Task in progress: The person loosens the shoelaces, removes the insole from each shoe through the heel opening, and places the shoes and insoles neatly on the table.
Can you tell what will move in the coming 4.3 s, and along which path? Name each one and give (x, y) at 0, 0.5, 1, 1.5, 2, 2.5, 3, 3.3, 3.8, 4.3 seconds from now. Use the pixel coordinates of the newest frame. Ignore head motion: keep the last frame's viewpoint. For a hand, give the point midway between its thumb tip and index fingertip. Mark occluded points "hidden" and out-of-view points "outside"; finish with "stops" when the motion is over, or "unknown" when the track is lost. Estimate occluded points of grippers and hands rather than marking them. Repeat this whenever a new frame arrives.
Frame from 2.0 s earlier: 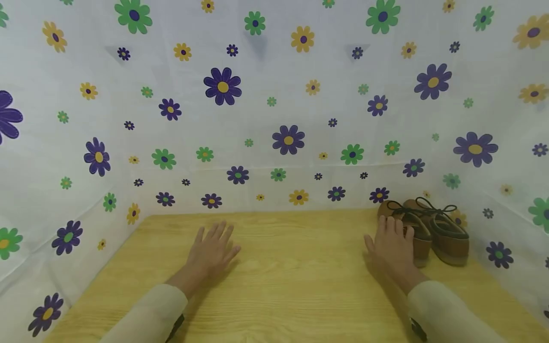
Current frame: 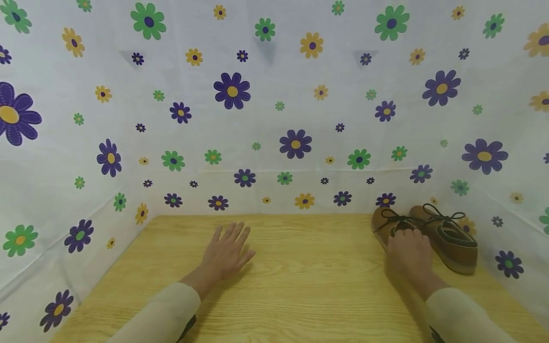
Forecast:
brown lace-up shoe: (398, 234) (389, 234) (381, 233) (373, 233) (364, 233) (357, 234) (352, 234) (347, 234) (335, 235) (327, 236)
right hand: (379, 236) (372, 237) (364, 237) (358, 239) (349, 239) (343, 239) (337, 239) (332, 240) (323, 240) (316, 242)

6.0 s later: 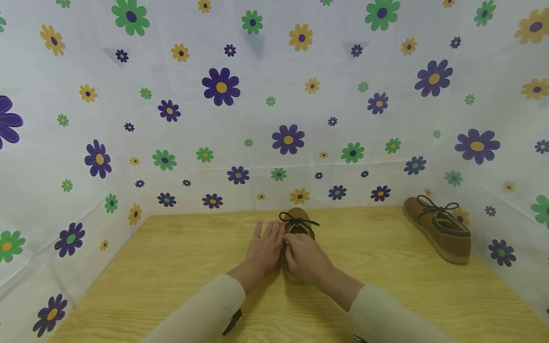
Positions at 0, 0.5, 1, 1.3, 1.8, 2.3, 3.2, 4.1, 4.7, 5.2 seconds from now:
right hand: (277, 237) (309, 236) (306, 242) (306, 243) (311, 244) (314, 242) (315, 243) (315, 245) (316, 248) (317, 250)

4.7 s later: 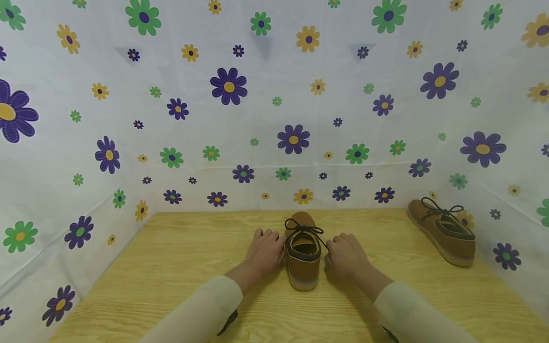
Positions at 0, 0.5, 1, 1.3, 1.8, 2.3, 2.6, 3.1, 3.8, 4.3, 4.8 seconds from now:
left hand: (276, 240) (276, 240) (274, 241) (274, 242) (273, 242) (271, 247) (271, 249) (271, 251) (274, 236) stops
right hand: (319, 247) (320, 249) (321, 250) (321, 250) (322, 253) (322, 253) (321, 254) (321, 254) (310, 240) (314, 240) (316, 246)

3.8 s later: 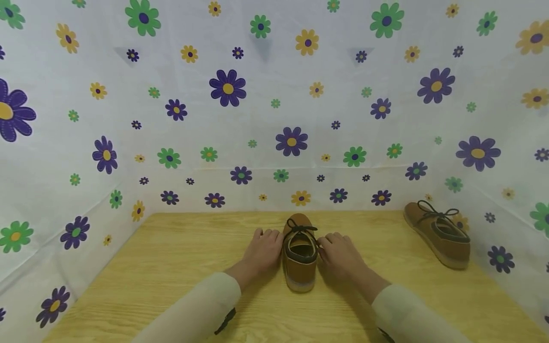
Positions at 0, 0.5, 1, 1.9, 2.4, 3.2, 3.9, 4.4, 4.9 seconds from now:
left hand: (271, 238) (273, 239) (273, 240) (273, 240) (272, 242) (272, 239) (271, 244) (269, 250) (268, 252)
right hand: (308, 241) (311, 242) (314, 248) (314, 249) (315, 249) (315, 247) (316, 251) (317, 254) (318, 259)

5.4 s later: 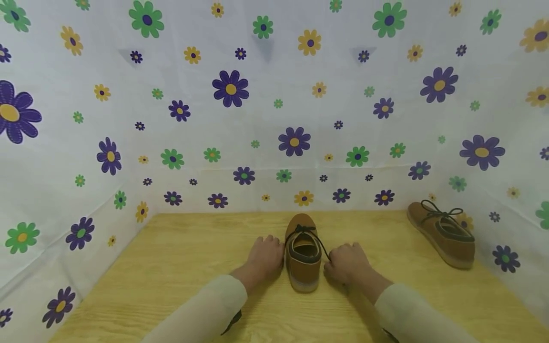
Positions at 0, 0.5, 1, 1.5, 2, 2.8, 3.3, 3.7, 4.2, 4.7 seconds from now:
left hand: (271, 247) (277, 235) (278, 238) (278, 238) (277, 239) (276, 241) (275, 244) (274, 246) (273, 249) (273, 251)
right hand: (321, 258) (311, 240) (312, 242) (314, 244) (315, 245) (316, 245) (316, 247) (318, 249) (319, 252) (320, 254)

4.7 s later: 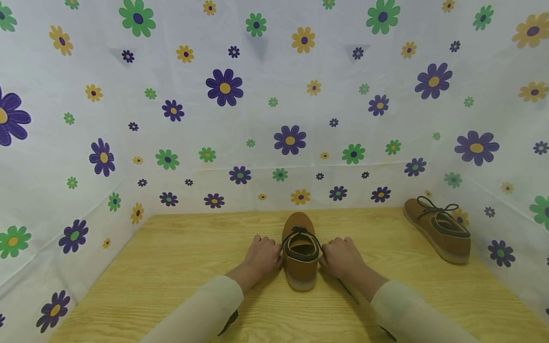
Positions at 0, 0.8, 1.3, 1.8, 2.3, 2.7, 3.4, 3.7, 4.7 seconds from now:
left hand: (270, 250) (268, 254) (268, 257) (269, 258) (267, 243) (275, 229) (286, 227) (285, 224) (283, 232)
right hand: (316, 252) (317, 257) (316, 262) (317, 264) (319, 241) (304, 229) (293, 227) (295, 226) (300, 231)

